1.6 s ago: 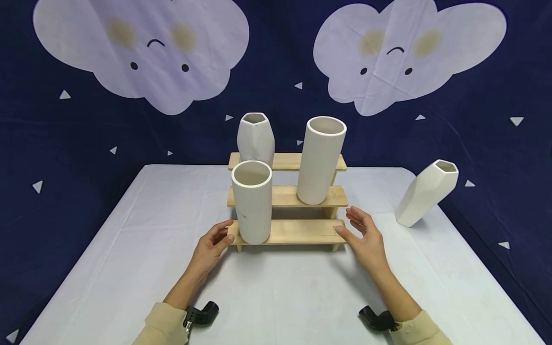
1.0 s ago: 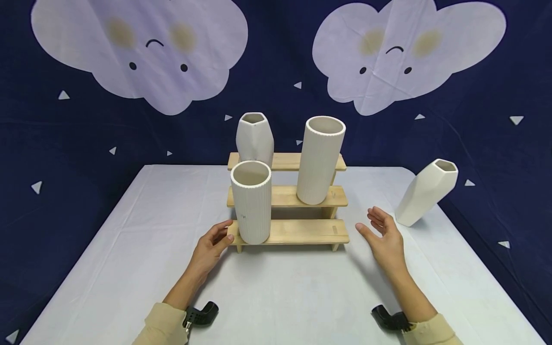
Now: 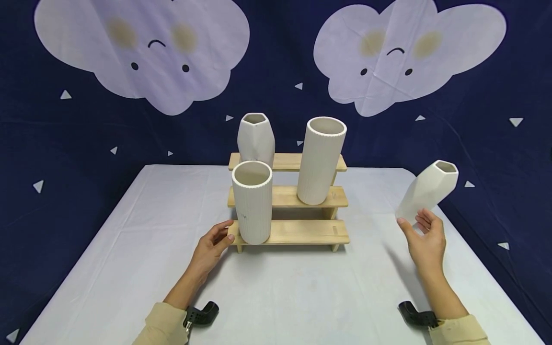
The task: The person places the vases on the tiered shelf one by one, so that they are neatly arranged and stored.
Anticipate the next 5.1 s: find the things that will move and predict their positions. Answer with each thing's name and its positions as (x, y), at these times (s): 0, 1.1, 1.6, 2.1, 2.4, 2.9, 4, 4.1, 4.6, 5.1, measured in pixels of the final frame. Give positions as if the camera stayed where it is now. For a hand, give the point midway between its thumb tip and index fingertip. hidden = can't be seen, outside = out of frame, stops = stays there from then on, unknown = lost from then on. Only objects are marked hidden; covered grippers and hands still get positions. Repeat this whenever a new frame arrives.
right hand: (414, 214) (434, 207) (432, 201) (430, 201) (429, 200) (426, 200) (424, 202) (423, 202) (418, 204) (414, 206)

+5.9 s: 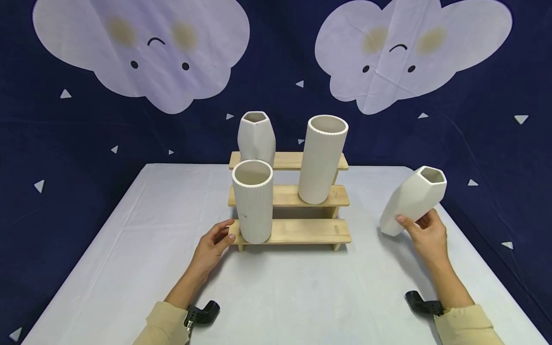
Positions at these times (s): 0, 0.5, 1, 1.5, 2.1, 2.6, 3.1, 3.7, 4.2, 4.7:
white faceted vase: (413, 200) (406, 203) (402, 204) (394, 203) (381, 203) (369, 203) (359, 202) (348, 201) (341, 201) (336, 201)
right hand: (407, 211) (400, 214) (395, 215) (388, 215) (375, 215) (364, 214) (354, 212) (344, 213) (338, 213) (333, 213)

